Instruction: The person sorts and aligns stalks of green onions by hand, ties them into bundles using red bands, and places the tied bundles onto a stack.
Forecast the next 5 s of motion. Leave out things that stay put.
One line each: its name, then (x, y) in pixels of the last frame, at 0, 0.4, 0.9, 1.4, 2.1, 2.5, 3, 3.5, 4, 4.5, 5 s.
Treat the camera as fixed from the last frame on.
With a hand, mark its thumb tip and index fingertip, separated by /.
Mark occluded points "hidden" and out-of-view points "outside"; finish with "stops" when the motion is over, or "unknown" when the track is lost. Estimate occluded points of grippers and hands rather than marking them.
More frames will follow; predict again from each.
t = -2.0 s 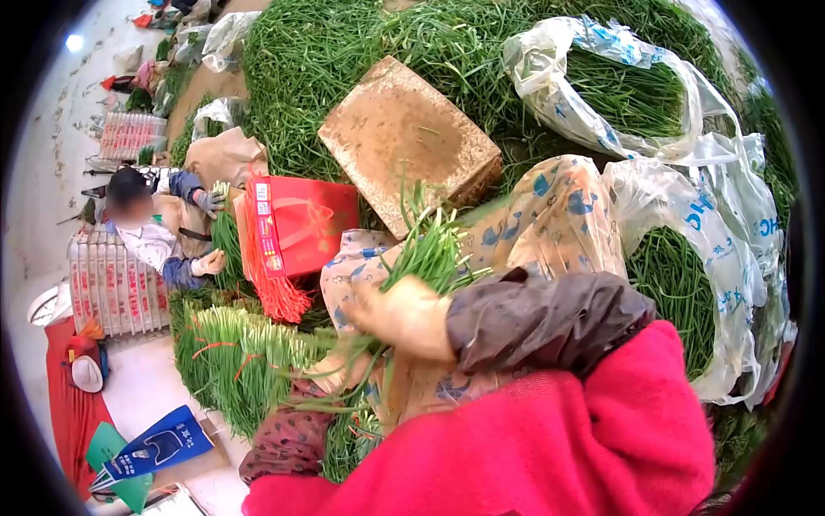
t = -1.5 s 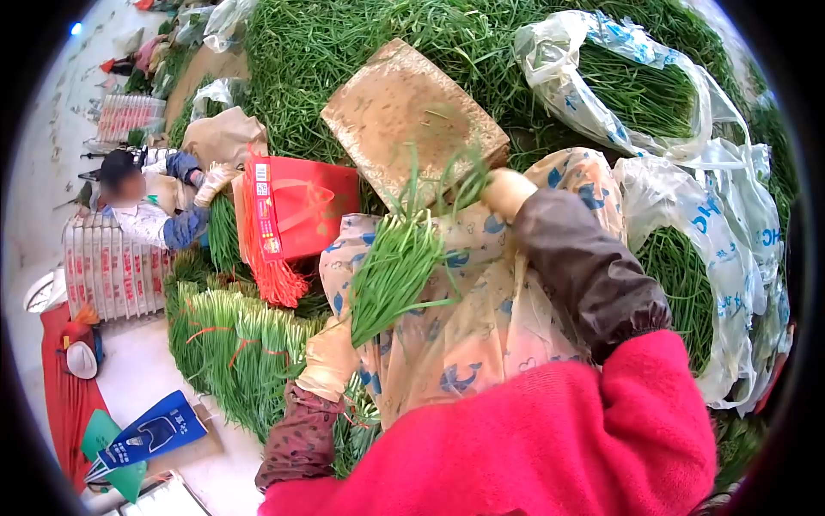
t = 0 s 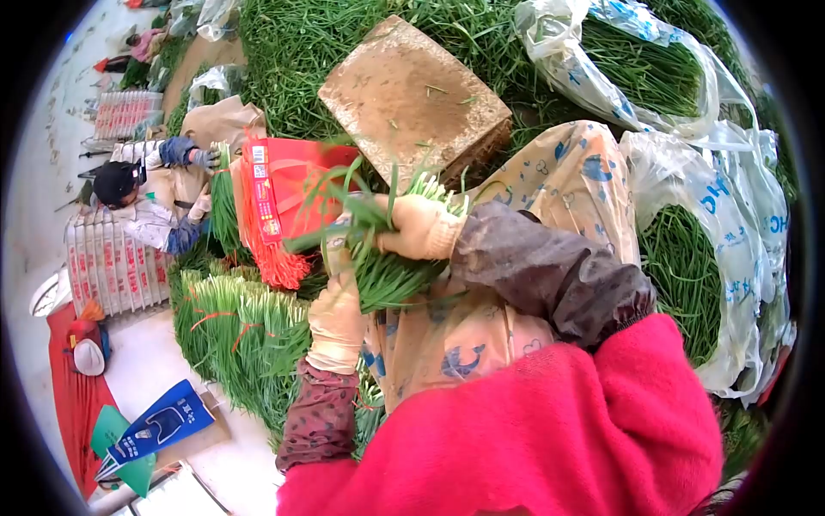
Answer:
bunch of trimmed green onions: (393, 268) (409, 253) (356, 243) (342, 245) (383, 273) (376, 278) (366, 273) (363, 275) (356, 259) (374, 254) (390, 265)
handful of loose green leaves: (358, 217) (481, 116) (469, 122) (479, 134) (431, 172) (440, 152) (475, 150) stops
left hand: (351, 296)/(346, 250) (358, 311)/(352, 263) (327, 305)/(303, 265) (305, 313)/(287, 264) (316, 319)/(323, 272) (308, 320)/(323, 277) (297, 304)/(317, 262) (302, 309)/(312, 266) (293, 308)/(315, 265) (317, 296)/(340, 255) (328, 296)/(355, 251)
right hand: (377, 244)/(363, 224) (491, 95)/(484, 97) (460, 149)/(462, 152) (468, 169)/(465, 172) (457, 216)/(457, 205) (463, 192)/(464, 167) (479, 258)/(477, 251) (586, 297)/(575, 307) (431, 242)/(434, 200) (420, 308)/(408, 293) (397, 215)/(388, 205)

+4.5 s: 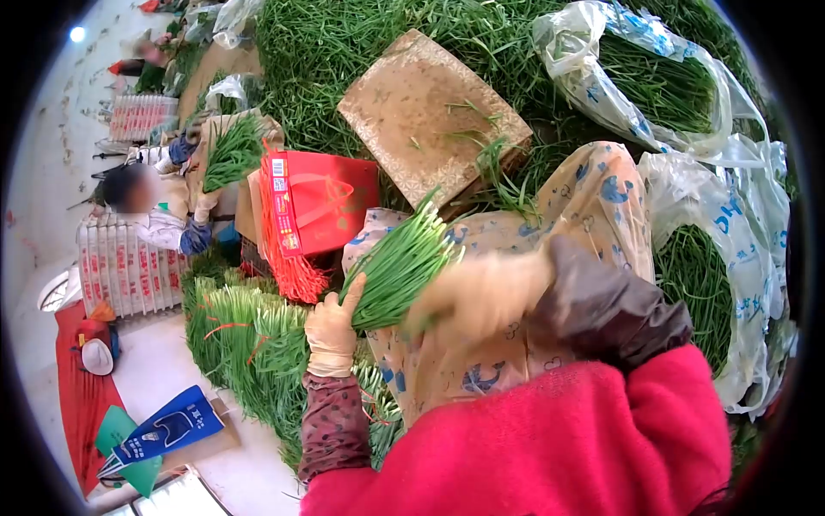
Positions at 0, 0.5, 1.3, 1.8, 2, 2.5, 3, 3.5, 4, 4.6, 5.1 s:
bunch of trimmed green onions: (396, 273) (413, 285) (381, 265) (379, 271) (388, 277) (401, 278) (392, 275) (395, 278) (404, 280) (403, 273) (407, 272)
left hand: (338, 313)/(363, 274) (349, 314)/(378, 271) (368, 327)/(360, 305) (380, 333)/(372, 310) (387, 338)/(380, 318) (390, 344)/(386, 324) (389, 347)/(392, 329) (394, 348)/(396, 329) (399, 341)/(396, 325) (391, 343)/(396, 323) (389, 341)/(396, 324)
right hand: (446, 332)/(434, 317) (421, 236)/(412, 226) (459, 211)/(452, 196) (416, 246)/(420, 189) (405, 242)/(406, 215) (418, 232)/(415, 221) (468, 236)/(473, 209) (445, 219)/(450, 192) (438, 244)/(440, 218) (526, 176)/(533, 169) (428, 186)/(443, 184)

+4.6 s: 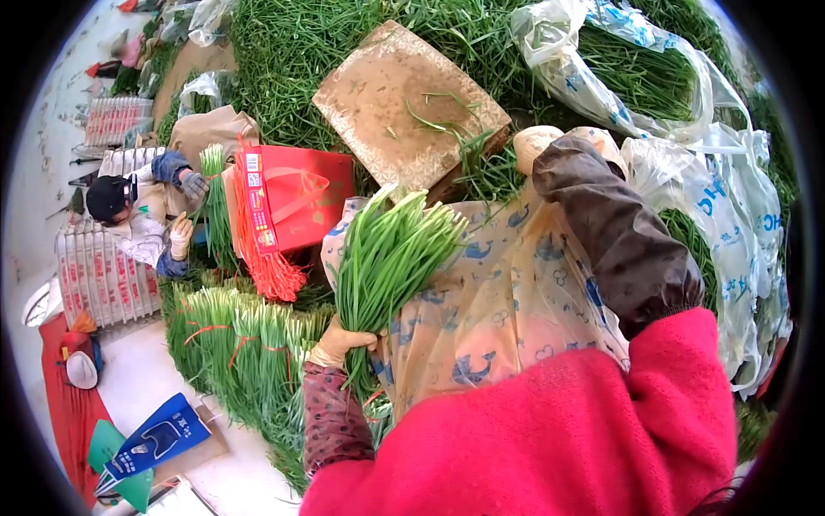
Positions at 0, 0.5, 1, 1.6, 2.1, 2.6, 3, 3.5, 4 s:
bunch of trimmed green onions: (384, 264) (388, 264) (370, 256) (371, 252) (367, 249) (362, 249) (381, 242) (442, 274) (462, 283)
left hand: (375, 338)/(379, 317) (373, 336)/(379, 318) (368, 329)/(377, 313) (363, 327)/(377, 310) (361, 324)/(378, 307) (360, 324)/(379, 306) (390, 323)/(383, 295) (415, 350)/(399, 303) (417, 335)/(439, 251)
right hand: (507, 163)/(513, 155) (407, 174)/(422, 173) (430, 213)/(440, 208) (412, 201)/(405, 170) (406, 197)/(416, 181) (488, 174)/(492, 172) (444, 168)/(413, 186) (445, 150)/(387, 190) (453, 164)/(400, 219)

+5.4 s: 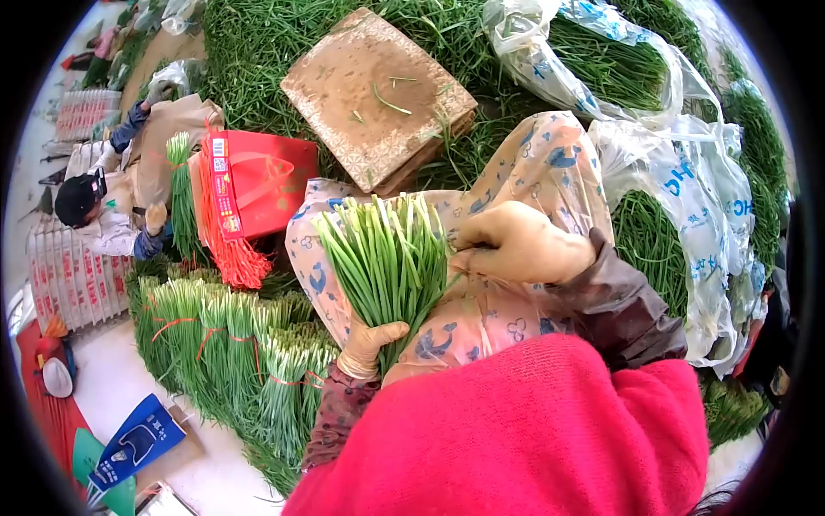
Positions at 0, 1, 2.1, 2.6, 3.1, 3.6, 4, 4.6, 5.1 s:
bunch of trimmed green onions: (387, 277) (392, 280) (424, 129) (368, 192) (388, 287) (344, 243) (225, 222) (273, 192) (302, 193)
left hand: (405, 326)/(386, 276) (417, 339)/(402, 270) (412, 296)/(367, 233) (297, 297)/(250, 141) (351, 263)/(420, 194) (310, 202)/(305, 163) (184, 195)/(174, 172) (217, 165)/(211, 158) (262, 154)/(245, 147)
right hand: (462, 265)/(464, 251) (402, 260)/(379, 197) (413, 37)/(422, 8) (276, 138)/(259, 88) (335, 225)/(320, 205) (341, 115)/(326, 107) (442, 156)/(434, 91) (360, 184)/(346, 147) (356, 283)/(346, 270)

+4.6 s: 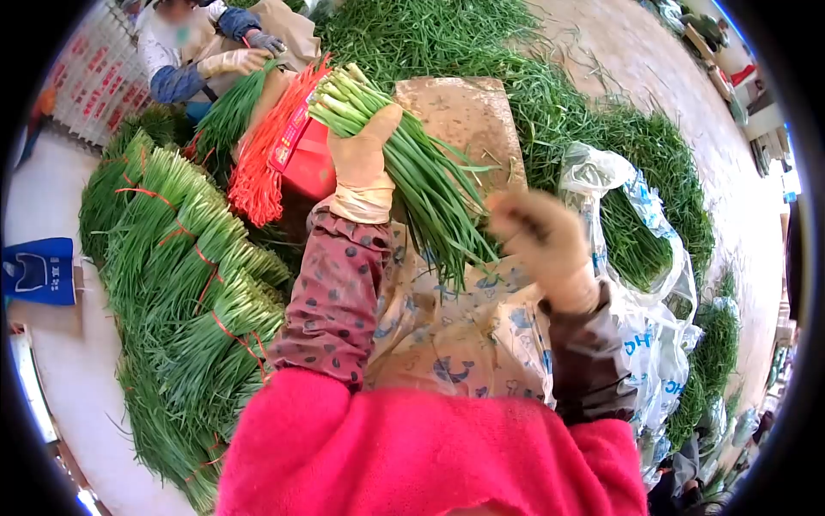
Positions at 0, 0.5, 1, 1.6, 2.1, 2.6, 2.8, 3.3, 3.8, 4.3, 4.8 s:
bunch of trimmed green onions: (410, 168) (424, 186) (404, 163) (464, 216) (461, 220) (521, 101) (471, 161) (554, 146) (499, 125) (499, 132) (517, 136)
red tying band: hidden hidden hidden hidden hidden (316, 191) (414, 180) (474, 164) (472, 172) (474, 176) (477, 179)
left hand: (391, 107)/(385, 96) (423, 134)/(412, 116) (418, 119)/(397, 99) (382, 180)/(370, 157) (262, 215)/(260, 214) (304, 216)/(311, 212) (391, 160)/(397, 163) (436, 110)/(440, 111) (444, 107)/(447, 106) (453, 161)/(466, 113) (443, 150)/(462, 113)
right hand: (499, 220)/(503, 189) (480, 284)/(466, 270) (521, 244)/(528, 178) (447, 242)/(452, 195) (448, 245)/(453, 199) (509, 121)/(537, 76) (474, 176)/(477, 143) (552, 157)/(557, 126) (479, 136)/(460, 116) (466, 134)/(459, 122) (639, 242)/(652, 242)

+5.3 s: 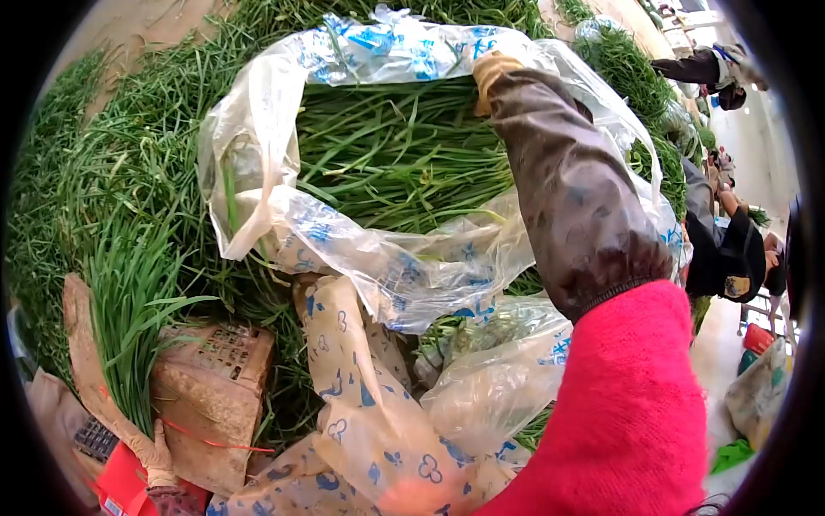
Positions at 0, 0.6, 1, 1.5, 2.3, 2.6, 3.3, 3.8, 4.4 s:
bunch of leafy green onions: (406, 110) (401, 107) (407, 162) (304, 440) hidden (155, 490) outside outside outside
left hand: (150, 422)/(115, 408) (152, 419)/(109, 399) (194, 462)/(108, 422) unknown
right hand: (474, 107)/(467, 62) (469, 106)/(449, 60) (455, 210)/(458, 218) outside unknown

